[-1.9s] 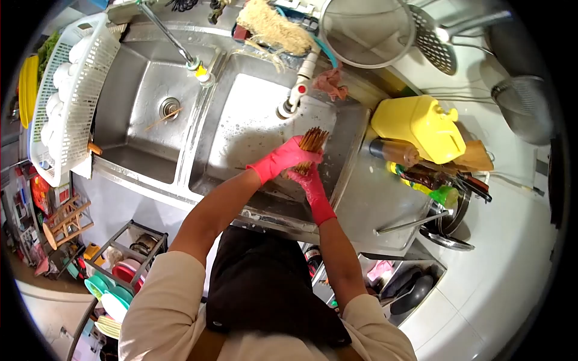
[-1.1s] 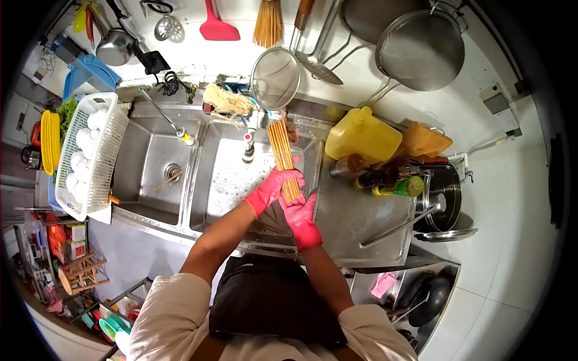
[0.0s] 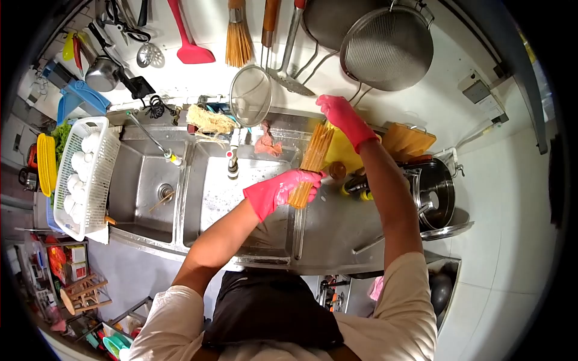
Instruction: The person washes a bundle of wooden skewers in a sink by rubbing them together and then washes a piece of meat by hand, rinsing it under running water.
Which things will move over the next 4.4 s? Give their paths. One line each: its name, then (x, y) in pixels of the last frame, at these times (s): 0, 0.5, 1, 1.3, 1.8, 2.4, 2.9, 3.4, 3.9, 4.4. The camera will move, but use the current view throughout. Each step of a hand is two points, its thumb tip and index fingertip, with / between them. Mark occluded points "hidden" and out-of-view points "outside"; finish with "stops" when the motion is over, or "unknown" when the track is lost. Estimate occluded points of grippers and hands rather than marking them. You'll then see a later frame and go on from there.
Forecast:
bundle of wooden chopsticks: (312, 164) (306, 172) (291, 175) (273, 199) hidden hidden hidden hidden hidden hidden
left hand: (318, 181)/(323, 179) (313, 186)/(318, 185) (296, 194)/(301, 188) (272, 217)/(270, 206) (266, 206)/(273, 207) (276, 216)/(277, 204) (274, 208)/(277, 204) (268, 204)/(273, 200) stops
right hand: (323, 107)/(318, 103) (319, 104)/(320, 109) (316, 112)/(317, 98) (269, 177)/(276, 175) (285, 215)/(279, 210) (269, 198)/(272, 195) (273, 198)/(271, 197) (264, 198)/(265, 201) (273, 202)/(269, 203) (272, 198)/(268, 201)

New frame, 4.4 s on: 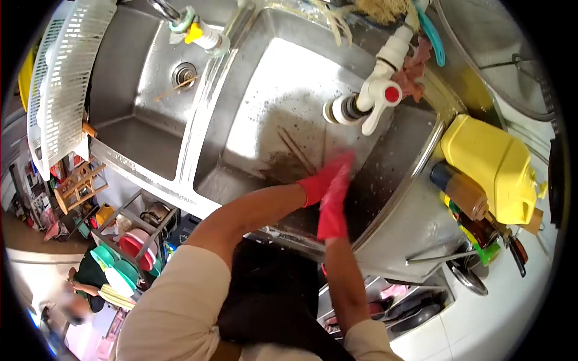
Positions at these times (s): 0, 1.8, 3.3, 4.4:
bundle of wooden chopsticks: hidden (341, 171) (320, 148) (309, 157)
left hand: (348, 157)/(352, 150) (342, 160)/(350, 158) (316, 143)/(328, 137) (294, 136)/(324, 148)
right hand: (359, 151)/(347, 145) (355, 167)/(343, 159) (316, 158)/(329, 139) (320, 140)/(312, 137)

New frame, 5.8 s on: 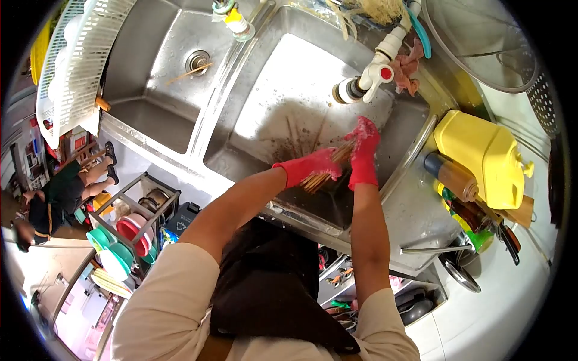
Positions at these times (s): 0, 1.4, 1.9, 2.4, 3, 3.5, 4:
bundle of wooden chopsticks: (331, 166) (337, 163) hidden hidden (332, 158) (335, 143) (211, 92)
left hand: (341, 175)/(344, 163) (337, 169)/(341, 155) (346, 150)/(351, 148) (347, 149)/(354, 143) (329, 132)/(332, 138) (329, 151)/(325, 128) (192, 126)/(184, 106)
right hand: (361, 121)/(359, 117) (337, 124)/(335, 125) (354, 146)/(345, 140) (354, 151)/(348, 145) (336, 143)/(330, 137) (338, 126)/(337, 124) (340, 127)/(329, 115)

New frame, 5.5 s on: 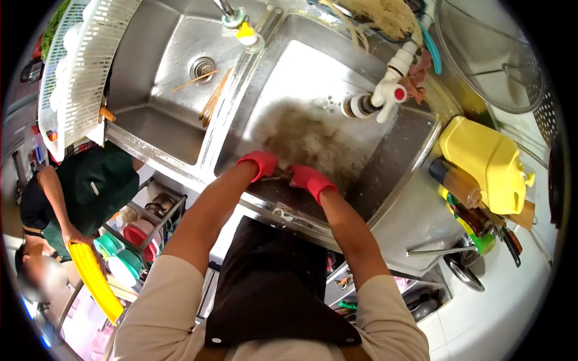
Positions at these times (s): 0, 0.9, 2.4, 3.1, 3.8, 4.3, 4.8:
bundle of wooden chopsticks: (282, 173) (336, 144) (309, 142) (354, 154) (334, 142) (327, 165) (373, 196)
left hand: (271, 167)/(274, 164) (279, 108)/(278, 101) (300, 150)/(286, 131) (291, 136)/(284, 126) (340, 135)/(340, 135) (330, 165)/(330, 160) (358, 176)/(360, 170)
right hand: (291, 184)/(287, 171) (330, 156)/(327, 151) (318, 164)/(326, 138) (339, 149)/(339, 147) (314, 158)/(311, 157) (339, 128)/(345, 122) (370, 154)/(369, 142)

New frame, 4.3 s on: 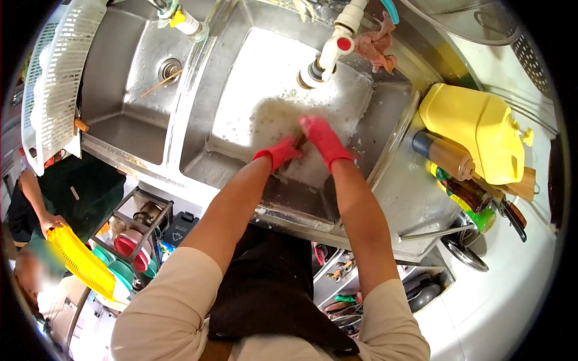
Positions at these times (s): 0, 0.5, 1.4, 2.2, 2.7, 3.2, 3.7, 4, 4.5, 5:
bundle of wooden chopsticks: (294, 149) (321, 148) (323, 200) (270, 176) (294, 183) (310, 167) (324, 167) (342, 174) (341, 209) (337, 187)
left hand: (305, 152)/(304, 147) (329, 157)/(333, 151) (326, 221)/(336, 200) (282, 196)/(295, 173) (294, 209)/(310, 186) (460, 122)/(461, 101) (318, 178)/(316, 173) (332, 183)/(327, 184) (375, 179)/(376, 197) (381, 119)/(389, 129)
right hand: (308, 111)/(315, 104) (338, 131)/(337, 118) (368, 174)/(364, 160) (486, 162)/(479, 143) (391, 120)/(382, 108) (447, 175)/(442, 158) (338, 156)/(340, 152) (390, 156)/(387, 156) (418, 163)/(410, 157) (366, 193)/(357, 179)

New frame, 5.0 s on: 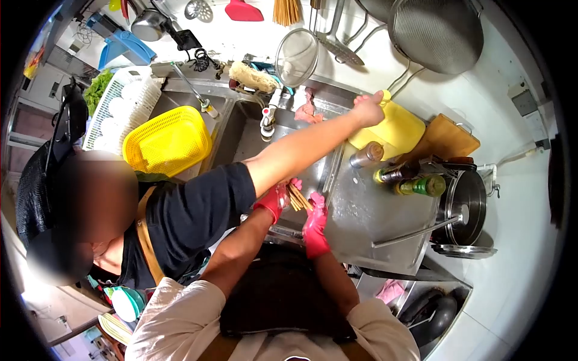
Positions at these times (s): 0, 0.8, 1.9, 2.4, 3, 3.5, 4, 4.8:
bundle of wooden chopsticks: (297, 196) (294, 186) (342, 139) (342, 139) (293, 182) hidden hidden hidden
left hand: (312, 147)/(317, 151) (302, 201)/(302, 201) (355, 136)/(355, 145) (355, 144)/(352, 145) (297, 190)/(297, 180) (290, 176)/(292, 173) (300, 187)/(307, 184) (297, 179)/(305, 178)
right hand: (319, 198)/(313, 193) (307, 148)/(301, 145) (363, 73)/(360, 77) (363, 75)/(363, 77) (299, 152)/(301, 148) (299, 179)/(291, 177) (308, 177)/(302, 176) (305, 179)/(301, 179)

